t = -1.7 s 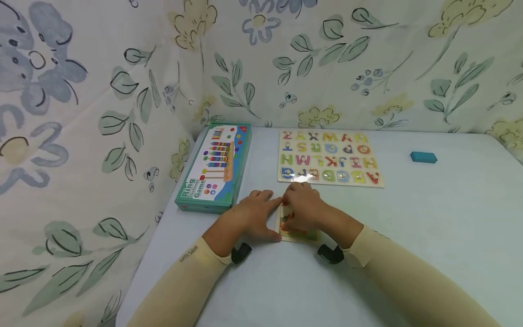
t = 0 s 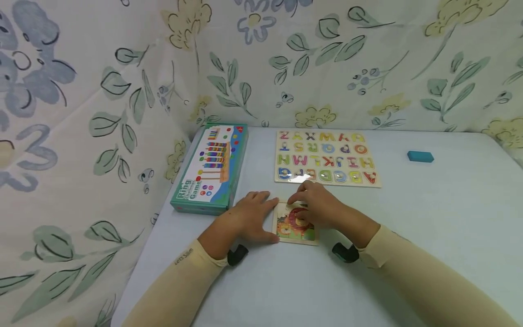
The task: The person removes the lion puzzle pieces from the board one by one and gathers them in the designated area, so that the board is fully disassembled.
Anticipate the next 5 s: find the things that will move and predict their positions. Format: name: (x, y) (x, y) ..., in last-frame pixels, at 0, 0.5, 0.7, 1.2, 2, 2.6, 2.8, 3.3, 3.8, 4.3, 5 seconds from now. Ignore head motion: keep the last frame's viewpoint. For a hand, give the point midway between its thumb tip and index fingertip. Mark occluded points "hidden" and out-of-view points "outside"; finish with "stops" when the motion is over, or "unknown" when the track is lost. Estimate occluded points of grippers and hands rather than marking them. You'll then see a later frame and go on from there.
puzzle edge piece with mane top: (295, 210) (295, 209) (295, 209) (342, 204) hidden hidden hidden hidden (346, 210) stops
puzzle corner piece with mane and dark foliage: (308, 212) (308, 212) (308, 212) (308, 212) (308, 212) (307, 211) (307, 211) (326, 206) (369, 212) stops
right hand: (291, 213) (289, 215) (289, 211) (338, 205) (320, 212) (302, 219) (303, 218) (328, 203) (366, 208) (362, 208) (280, 222)

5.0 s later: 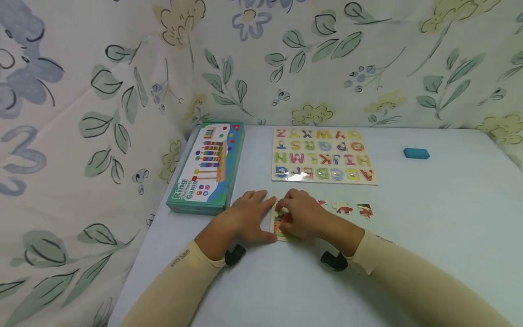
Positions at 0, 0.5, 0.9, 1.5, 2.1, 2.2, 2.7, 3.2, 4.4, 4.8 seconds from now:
puzzle edge piece with green bush: (280, 218) (280, 218) (280, 217) (280, 216) (279, 216) (279, 215) (311, 210) (322, 222) hidden hidden
right hand: (277, 221) (277, 221) (277, 218) (278, 216) (277, 216) (278, 215) (312, 211) (324, 222) (291, 220) (303, 212)

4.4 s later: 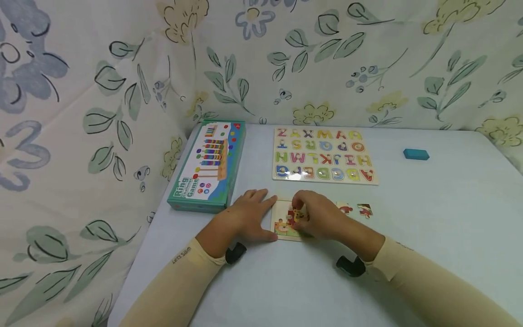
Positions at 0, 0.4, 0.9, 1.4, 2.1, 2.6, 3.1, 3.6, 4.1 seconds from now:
puzzle center piece with red mane: (293, 217) (302, 214) (341, 219) (345, 224) hidden hidden hidden (345, 226) (345, 226)
puzzle edge piece with lion face: (305, 220) (305, 220) (305, 220) (305, 220) (303, 219) (303, 219) (311, 215) (357, 224) (367, 230)
right hand: (292, 219) (304, 211) (342, 218) (342, 223) (300, 226) (303, 222) (313, 218) (359, 227) (365, 232)

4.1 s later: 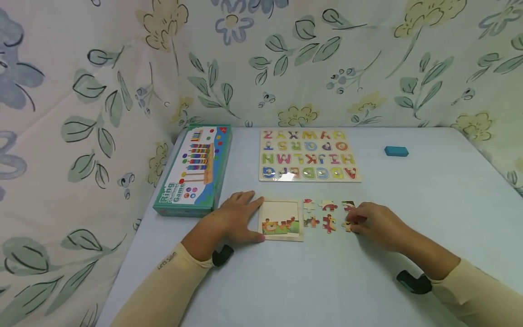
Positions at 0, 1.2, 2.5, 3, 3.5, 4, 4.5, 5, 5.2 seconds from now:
puzzle corner piece with grass: (293, 227) (294, 224) (355, 248) (353, 253) stops
puzzle edge piece with lion paws: (281, 228) (281, 228) (281, 228) (281, 228) (279, 226) (281, 228) (319, 230) (330, 246) (330, 247)
right hand: (349, 228) (291, 227) (355, 248) (331, 236) (280, 227) (278, 231) (319, 234) (329, 247) (329, 248)

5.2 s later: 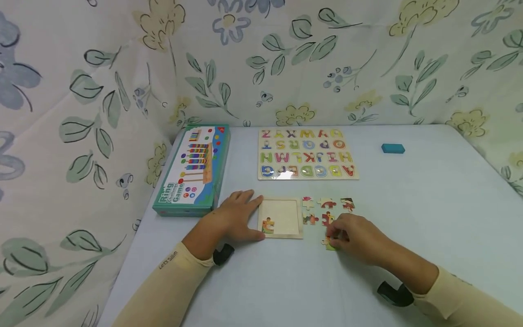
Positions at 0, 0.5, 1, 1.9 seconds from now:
puzzle corner piece with lion cub: (268, 225) (268, 225) (267, 225) (308, 225)
right hand: (329, 244) (290, 228) (265, 227) (308, 227)

